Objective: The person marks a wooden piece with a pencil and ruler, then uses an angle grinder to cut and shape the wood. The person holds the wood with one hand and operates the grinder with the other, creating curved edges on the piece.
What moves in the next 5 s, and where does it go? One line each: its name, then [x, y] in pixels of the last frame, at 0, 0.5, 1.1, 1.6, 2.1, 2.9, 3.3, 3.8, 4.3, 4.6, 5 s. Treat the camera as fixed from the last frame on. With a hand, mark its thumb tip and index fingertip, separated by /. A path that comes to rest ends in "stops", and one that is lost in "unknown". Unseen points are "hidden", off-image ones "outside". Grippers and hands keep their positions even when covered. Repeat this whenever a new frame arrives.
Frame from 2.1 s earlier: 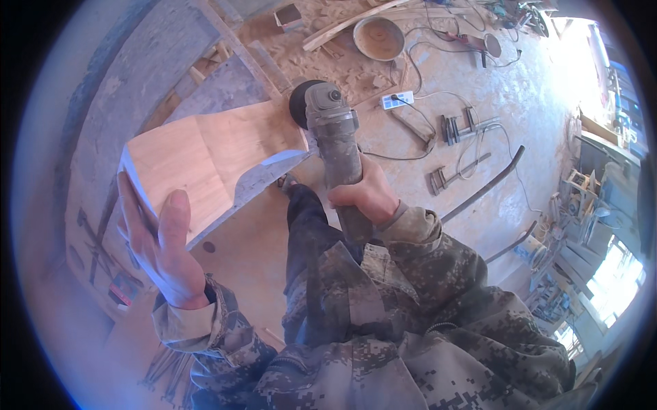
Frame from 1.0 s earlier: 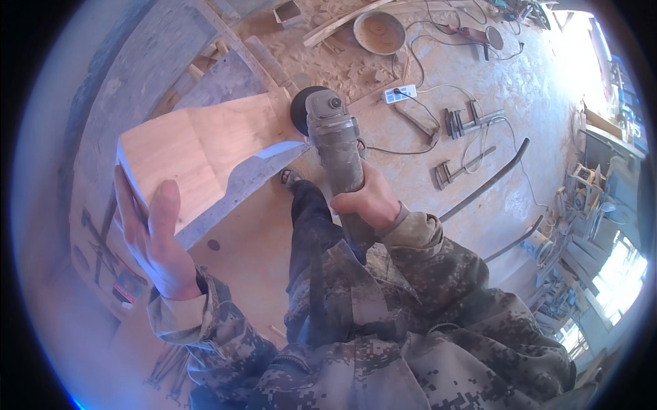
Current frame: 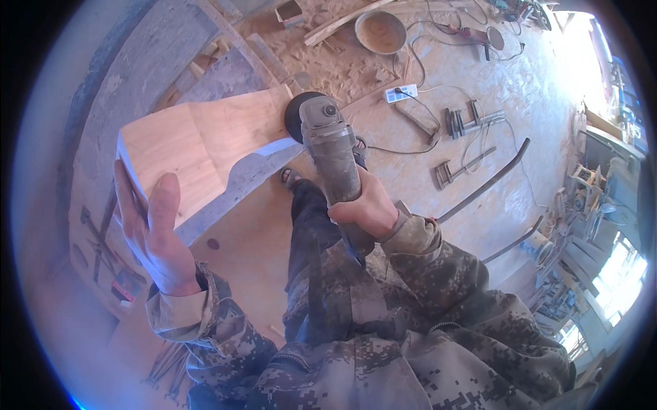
grey angle grinder: [334, 164] [347, 170] [352, 173] [342, 169] [338, 163] [339, 155] [340, 150] [336, 143] [332, 137] [335, 131] [331, 128]
left hand: [157, 175]/[132, 152] [159, 175]/[133, 151] [158, 176]/[135, 148] [158, 177]/[134, 153] [157, 178]/[132, 154] [159, 182]/[129, 158] [159, 185]/[130, 160] stops
right hand: [333, 211]/[330, 176] [341, 215]/[338, 182] [345, 220]/[341, 183] [338, 219]/[335, 186] [335, 212]/[331, 179] [333, 204]/[329, 172] [335, 198]/[331, 170] [331, 193]/[328, 166] [328, 186]/[326, 161] [327, 180]/[326, 159] [324, 177]/[323, 153]

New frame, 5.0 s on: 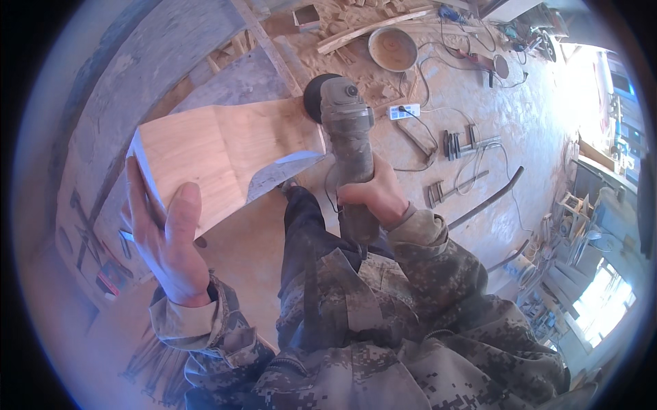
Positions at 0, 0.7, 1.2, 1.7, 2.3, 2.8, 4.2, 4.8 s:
shaped wooden block: [227, 154] [226, 155] [218, 158] [215, 195] stops
grey angle grinder: [351, 145] [343, 138] [349, 147] [255, 205] [239, 198] [237, 196] [237, 190] [242, 195]
left hand: [184, 189]/[145, 152] [182, 190]/[147, 151] [156, 208]/[144, 178] [202, 252]/[205, 249] [260, 219]/[265, 200] [257, 215]/[260, 197] [256, 209]/[261, 189] [266, 218]/[267, 196]
right hand: [340, 191]/[340, 168] [335, 188]/[336, 162] [336, 200]/[336, 170] [269, 261]/[275, 222] [253, 256]/[262, 208] [249, 254]/[258, 203] [247, 248]/[263, 190] [254, 252]/[270, 198]

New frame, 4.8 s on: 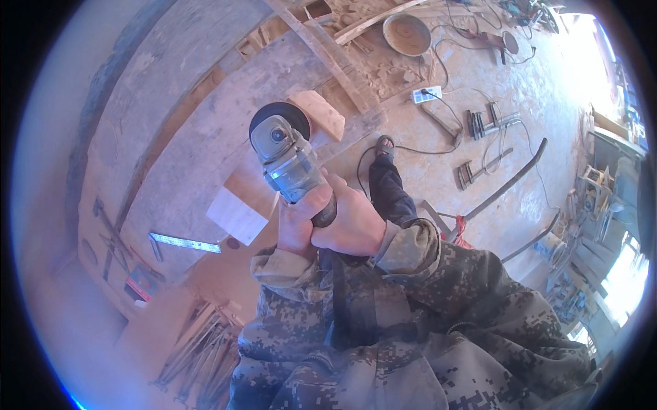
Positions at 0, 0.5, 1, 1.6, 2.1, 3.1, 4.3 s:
grey angle grinder: [294, 171] [284, 185] [296, 169] [298, 185] [296, 191] [298, 183] [311, 199]
left hand: [324, 190]/[319, 171] [311, 198]/[307, 182] [325, 188]/[321, 169] [328, 204]/[323, 183] [325, 208]/[322, 189] [325, 201]/[324, 180] [339, 221]/[335, 195]
right hand: [309, 230]/[320, 175] [306, 238]/[311, 186] [311, 228]/[322, 170] [316, 241]/[325, 184] [318, 245]/[327, 190] [320, 240]/[328, 183] [327, 250]/[337, 197]

